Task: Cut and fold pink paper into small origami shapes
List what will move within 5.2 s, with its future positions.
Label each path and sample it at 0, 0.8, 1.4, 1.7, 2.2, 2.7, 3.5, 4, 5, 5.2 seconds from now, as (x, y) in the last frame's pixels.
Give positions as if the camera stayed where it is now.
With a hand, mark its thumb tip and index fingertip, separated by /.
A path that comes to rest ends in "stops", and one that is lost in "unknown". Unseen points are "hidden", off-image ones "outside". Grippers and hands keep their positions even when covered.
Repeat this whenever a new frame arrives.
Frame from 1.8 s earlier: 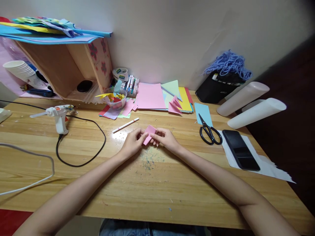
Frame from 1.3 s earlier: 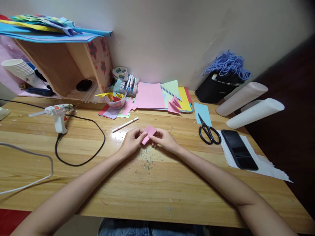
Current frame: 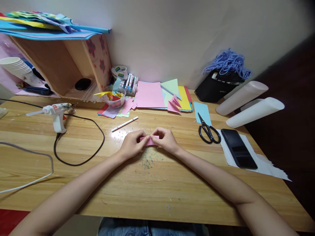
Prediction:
small pink paper square: (152, 141) (148, 135) (151, 133) (152, 137) (154, 135) (150, 128) (153, 127) (152, 131) (155, 132) (155, 133)
left hand: (149, 138)/(147, 143) (144, 132)/(141, 138) (153, 139)/(155, 135) (150, 136)/(156, 135) (150, 136)/(156, 133) (150, 130)/(152, 127) (149, 124)/(155, 130) (154, 130)/(153, 134) stops
right hand: (151, 138)/(152, 138) (151, 135)/(150, 136) (153, 135)/(159, 138) (152, 139)/(159, 140) (153, 138)/(158, 139) (162, 126)/(161, 122) (157, 129)/(158, 133) (156, 130)/(159, 134) (157, 129)/(158, 130) (157, 129)/(158, 131)

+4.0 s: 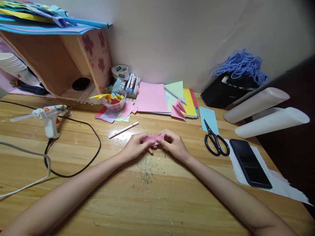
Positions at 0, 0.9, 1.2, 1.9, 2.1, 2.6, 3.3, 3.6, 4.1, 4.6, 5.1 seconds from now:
small pink paper square: (153, 140) (156, 142) (156, 142) (156, 145) (157, 145) (159, 141) (156, 140) (155, 138) (156, 142) (153, 143) (158, 135)
right hand: (158, 140)/(161, 143) (159, 138)/(160, 139) (159, 138)/(160, 140) (158, 141)/(158, 141) (158, 141)/(159, 142) (154, 148)/(154, 146) (157, 144)/(159, 145) (161, 138)/(164, 142) (161, 140)/(164, 144) (160, 142)/(161, 144) (164, 134)/(166, 138)

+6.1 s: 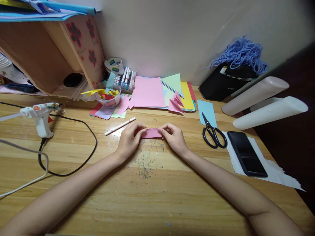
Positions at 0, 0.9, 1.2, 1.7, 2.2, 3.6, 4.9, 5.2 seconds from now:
left hand: (144, 130)/(145, 130) (145, 134)/(149, 132) (149, 138)/(150, 137) (150, 138)/(147, 139) (148, 136)/(144, 137) (148, 136)/(146, 135) (149, 139)/(149, 135) (149, 136)/(148, 139)
right hand: (159, 129)/(160, 133) (160, 132)/(155, 127) (158, 136)/(153, 133) (157, 138)/(157, 140) (156, 136)/(159, 137) (155, 140)/(153, 142) (159, 139)/(155, 139) (159, 134)/(157, 133)

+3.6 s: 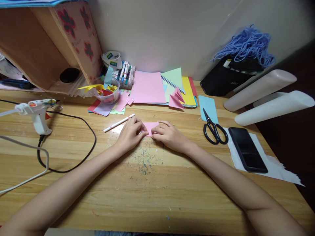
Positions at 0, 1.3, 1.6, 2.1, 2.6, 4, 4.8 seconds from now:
small pink paper square: (150, 128) (150, 129) (154, 134) (154, 135) (153, 135) (151, 137) (154, 136)
left hand: (148, 132)/(146, 132) (148, 136)/(148, 131) (148, 133)/(148, 136) (149, 135)/(150, 134) (149, 135)/(152, 131) (149, 136)/(151, 131) (154, 138)/(151, 134)
right hand: (155, 137)/(153, 138) (159, 135)/(155, 136) (158, 130)/(157, 129) (156, 131)/(155, 126) (158, 131)/(156, 128) (157, 136)/(155, 138) (158, 134)/(156, 134)

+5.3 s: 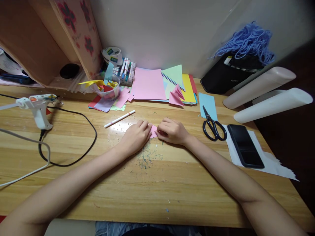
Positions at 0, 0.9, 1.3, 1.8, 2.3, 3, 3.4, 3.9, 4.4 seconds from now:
left hand: (151, 133)/(150, 129) (146, 125)/(143, 124) (146, 126)/(147, 124) (147, 129)/(148, 128) (145, 130)/(146, 130) (145, 131)/(146, 130) (146, 131)/(146, 130) (146, 130)/(146, 131) (146, 131)/(147, 129)
right hand: (158, 131)/(161, 134) (157, 129)/(153, 126) (155, 133)/(152, 127) (156, 131)/(154, 131) (156, 131)/(154, 131) (156, 133)/(151, 130) (155, 132)/(151, 131) (155, 133)/(152, 131) (155, 132)/(154, 132)

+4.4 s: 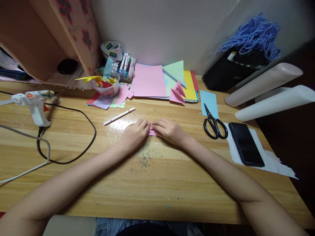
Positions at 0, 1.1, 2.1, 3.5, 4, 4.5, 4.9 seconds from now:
left hand: (146, 128)/(147, 126) (149, 132)/(148, 128) (151, 132)/(149, 129) (149, 127)/(150, 126) (149, 129)/(150, 128) (150, 131)/(149, 132) (151, 135)/(152, 130)
right hand: (155, 130)/(154, 130) (158, 132)/(156, 133) (158, 131)/(164, 136) (155, 127)/(152, 126) (155, 127)/(151, 124) stops

